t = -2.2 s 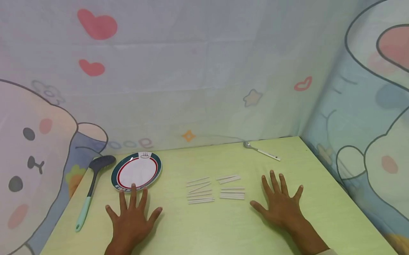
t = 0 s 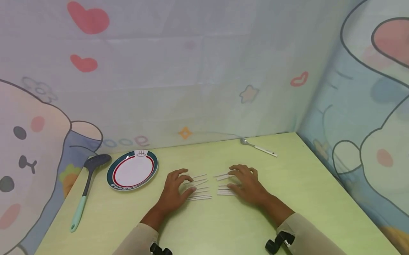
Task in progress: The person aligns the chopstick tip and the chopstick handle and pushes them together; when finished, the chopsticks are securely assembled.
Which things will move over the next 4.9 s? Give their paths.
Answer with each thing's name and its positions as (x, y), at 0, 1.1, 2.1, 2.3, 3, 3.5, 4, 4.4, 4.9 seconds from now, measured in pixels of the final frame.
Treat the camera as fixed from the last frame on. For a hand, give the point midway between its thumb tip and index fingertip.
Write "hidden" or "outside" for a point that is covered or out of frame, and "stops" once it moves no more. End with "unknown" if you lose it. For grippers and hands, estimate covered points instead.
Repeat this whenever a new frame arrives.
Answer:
white chopstick handle: (228, 194) (228, 194) (223, 195) (222, 192) (220, 190) (217, 192) (216, 192) (216, 195) (216, 195)

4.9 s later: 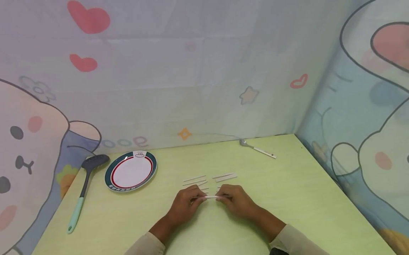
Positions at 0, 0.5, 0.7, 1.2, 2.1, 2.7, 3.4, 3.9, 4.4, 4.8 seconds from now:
white chopstick handle: (215, 197) (221, 197) (222, 200) stops
left hand: (205, 193) (203, 194) (203, 197) (203, 195) (200, 193) (197, 189) (197, 189) (197, 190) (196, 185) (199, 185)
right hand: (214, 193) (223, 194) (223, 195) (224, 192) (227, 190) (229, 184) (228, 185) (227, 185) (223, 180) (221, 183)

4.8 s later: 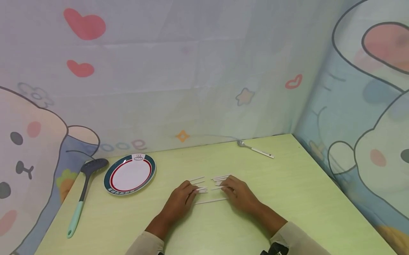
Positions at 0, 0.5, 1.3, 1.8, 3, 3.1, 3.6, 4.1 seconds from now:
white chopstick tip: (200, 189) (202, 192) (204, 193) (205, 192) (202, 196) (202, 197) (203, 199) (203, 201)
white chopstick handle: (220, 188) (217, 189) (216, 192) (218, 190) (223, 193) (223, 194) stops
left hand: (198, 186) (199, 189) (201, 191) (202, 189) (193, 193) (193, 194) (194, 194) (196, 198)
right hand: (219, 183) (217, 186) (216, 189) (217, 187) (227, 187) (227, 188) (228, 188) (224, 193)

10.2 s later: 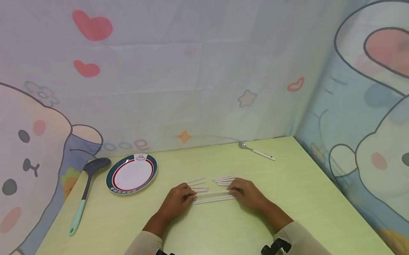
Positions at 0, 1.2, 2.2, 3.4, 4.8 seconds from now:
white chopstick handle: (224, 185) (224, 185) (224, 187) (218, 188) (215, 190)
right hand: (226, 187) (227, 182) (226, 182) (217, 185) (214, 187)

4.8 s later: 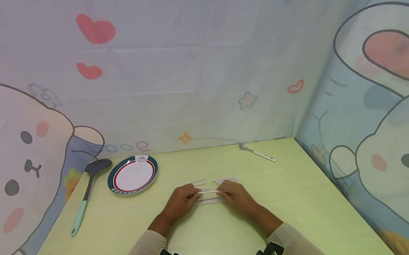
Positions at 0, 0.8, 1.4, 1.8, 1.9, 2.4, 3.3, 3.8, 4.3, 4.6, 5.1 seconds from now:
white chopstick handle: (216, 191) (219, 188) (222, 189) (223, 190) (223, 191) (223, 194) stops
left hand: (201, 190) (202, 188) (195, 190) (195, 191) (195, 192) (196, 193) (195, 187) (196, 187) (195, 188) (194, 187) (195, 182)
right hand: (215, 188) (217, 186) (224, 186) (226, 186) (226, 186) (226, 188) (227, 179) (227, 180) (227, 181) (227, 180) (224, 178)

